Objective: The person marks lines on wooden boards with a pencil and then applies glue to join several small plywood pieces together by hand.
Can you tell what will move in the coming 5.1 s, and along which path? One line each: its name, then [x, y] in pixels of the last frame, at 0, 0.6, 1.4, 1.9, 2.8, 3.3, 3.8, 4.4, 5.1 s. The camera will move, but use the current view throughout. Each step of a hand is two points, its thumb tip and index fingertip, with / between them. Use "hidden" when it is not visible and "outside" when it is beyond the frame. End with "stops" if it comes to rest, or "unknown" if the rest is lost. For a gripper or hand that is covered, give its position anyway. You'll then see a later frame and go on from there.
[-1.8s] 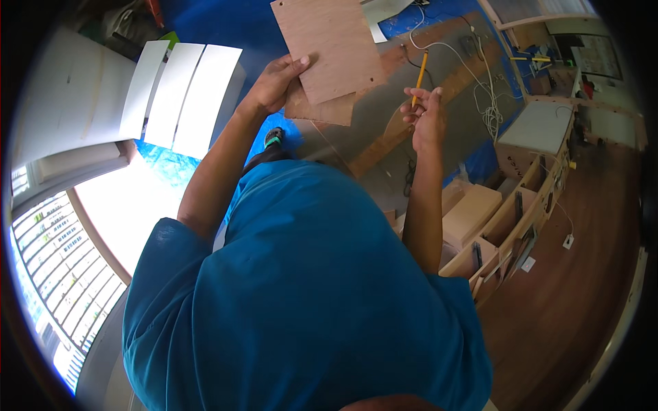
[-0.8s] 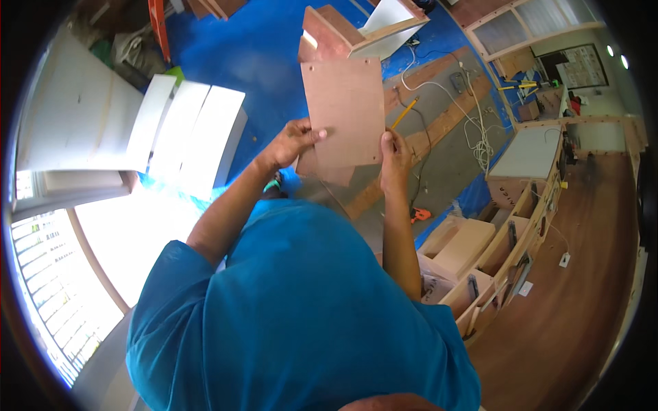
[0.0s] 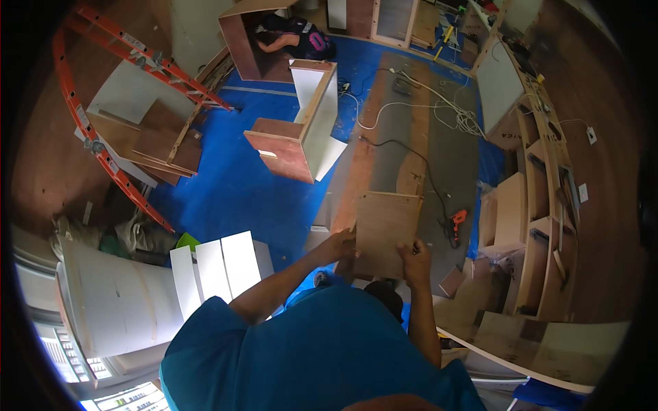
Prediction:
large plywood panel with corner holes: [387, 234] [491, 258] [536, 322] [544, 312] [543, 275] [474, 209] [399, 225] [442, 236] [482, 189]
small plywood piece: [368, 244] [389, 222] [541, 282] [548, 301] [546, 305] [546, 305] [546, 305] [546, 305] hidden
yellow pencil: [418, 217] [513, 260] [539, 343] [547, 332] hidden hidden hidden hidden hidden
left hand: [359, 253]/[365, 238] [385, 219]/[383, 206] [537, 275]/[541, 272] [544, 300]/[544, 298] [545, 262]/[539, 269] [474, 210]/[469, 209] [397, 230]/[394, 231] [439, 235]/[433, 234] [477, 194]/[472, 190]
right hand: [399, 244]/[402, 238] [492, 272]/[496, 273] [528, 329]/[527, 333] [541, 316]/[538, 321] [541, 288]/[542, 288] [550, 277]/[553, 277] [526, 275]/[524, 270] [458, 281]/[452, 283] [491, 189]/[483, 182]

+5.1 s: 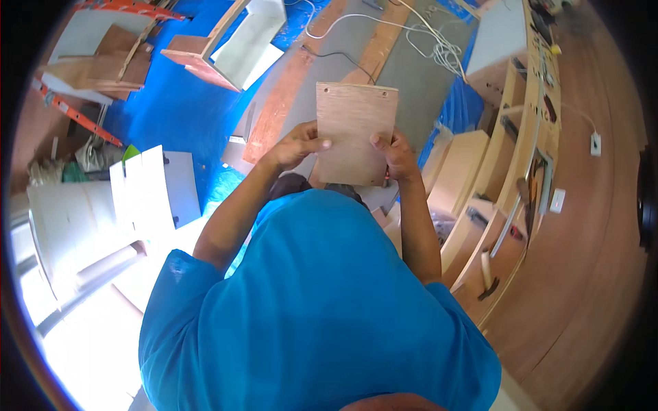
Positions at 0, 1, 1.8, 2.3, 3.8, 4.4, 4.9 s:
large plywood panel with corner holes: [355, 134] [273, 24] outside outside [201, 28] [195, 42] [190, 46]
brown sanding block: hidden hidden outside outside [226, 50] [231, 77] [213, 77]
left hand: [332, 142]/[342, 131] [233, 46]/[249, 52] [284, 2]/[284, 2] outside [271, 92]/[272, 89] [283, 107]/[284, 103] [268, 109]/[269, 107]
right hand: [372, 138]/[368, 124] [278, 11]/[282, 15] outside outside [192, 29]/[195, 33] [181, 44]/[187, 48] [176, 46]/[183, 54]

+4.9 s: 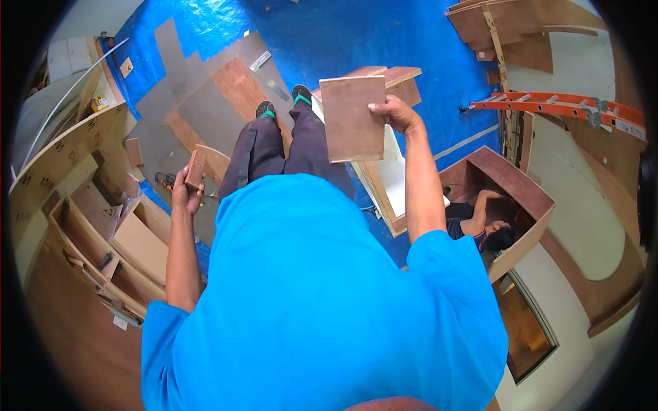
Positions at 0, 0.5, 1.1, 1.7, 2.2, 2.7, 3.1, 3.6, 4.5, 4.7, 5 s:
large plywood panel with corner holes: [353, 118] [373, 116] [349, 127] [347, 133] [350, 140] stops
brown sanding block: [195, 169] [223, 150] [299, 117] [338, 96] [352, 89] [363, 82] [360, 89] [342, 85] [363, 98] [352, 89] [354, 93]
left hand: [185, 167]/[195, 162] [199, 158]/[209, 147] [287, 132]/[289, 130] [320, 123]/[316, 118] [326, 115]/[320, 123] [326, 109]/[317, 110] [329, 116]/[320, 118] [298, 99]/[313, 103] [330, 124]/[320, 125] [326, 102]/[319, 105] [326, 108]/[316, 105]
right hand: [369, 105]/[362, 98] [359, 120]/[356, 99] [342, 141]/[342, 117] [338, 144]/[338, 119] [338, 142]/[337, 126] stops

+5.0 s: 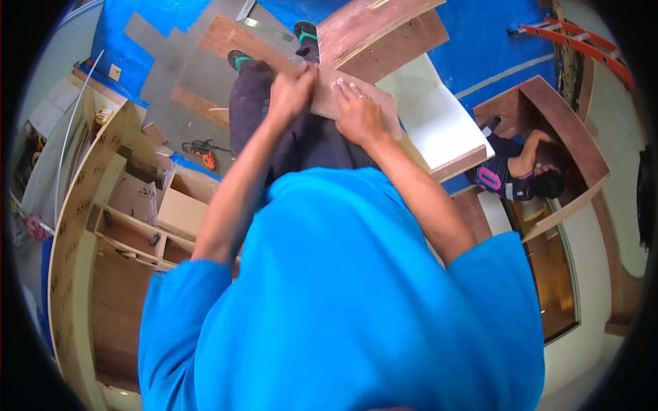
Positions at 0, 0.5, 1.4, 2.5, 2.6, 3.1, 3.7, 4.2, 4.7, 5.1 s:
brown sanding block: [309, 79] [310, 65] [313, 80] [311, 79] [304, 69] [317, 92] [318, 94] [310, 76] stops
left hand: [312, 70]/[303, 64] [315, 54]/[308, 60] [316, 71]/[309, 68] [312, 75]/[308, 75] [306, 59]/[299, 57] [323, 87]/[314, 83] [322, 90]/[316, 86] [315, 68]/[310, 65] [309, 70]/[306, 63] [309, 70]/[306, 62]

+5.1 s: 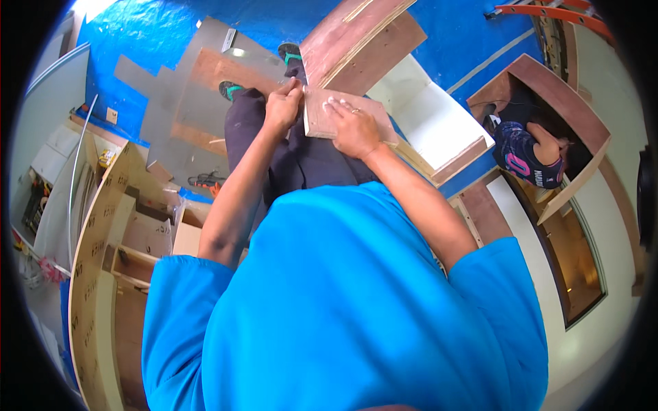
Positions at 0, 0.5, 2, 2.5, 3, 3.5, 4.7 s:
brown sanding block: [297, 92] [300, 82] [305, 113] [313, 129] [312, 121] [307, 102] [311, 122]
left hand: [300, 88]/[296, 80] [302, 73]/[302, 74] [306, 114]/[306, 101] [315, 134]/[313, 114] [316, 119]/[316, 107] [310, 98]/[304, 86] [314, 126]/[308, 107]
right hand: [335, 126]/[327, 104] [341, 124]/[330, 98] [343, 128]/[334, 102] [350, 127]/[340, 100] [346, 129]/[338, 102] stops

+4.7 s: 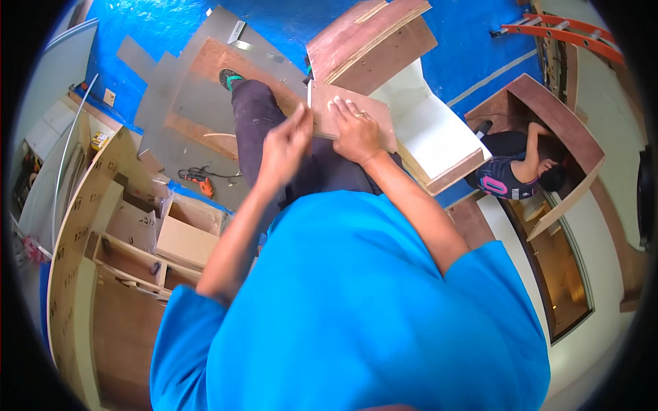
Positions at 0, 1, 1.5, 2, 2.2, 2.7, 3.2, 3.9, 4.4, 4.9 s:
brown sanding block: [305, 121] [305, 125] [304, 107] [300, 91] [302, 101] [303, 124] [304, 138] [292, 81] [297, 83] [301, 93]
left hand: [309, 125]/[303, 106] [309, 131]/[302, 112] [307, 105]/[302, 94] [302, 88]/[301, 87] [305, 99]/[300, 90] [305, 131]/[301, 113] [306, 136]/[307, 120] [295, 74]/[292, 72] [299, 75]/[294, 71] [303, 89]/[298, 79]

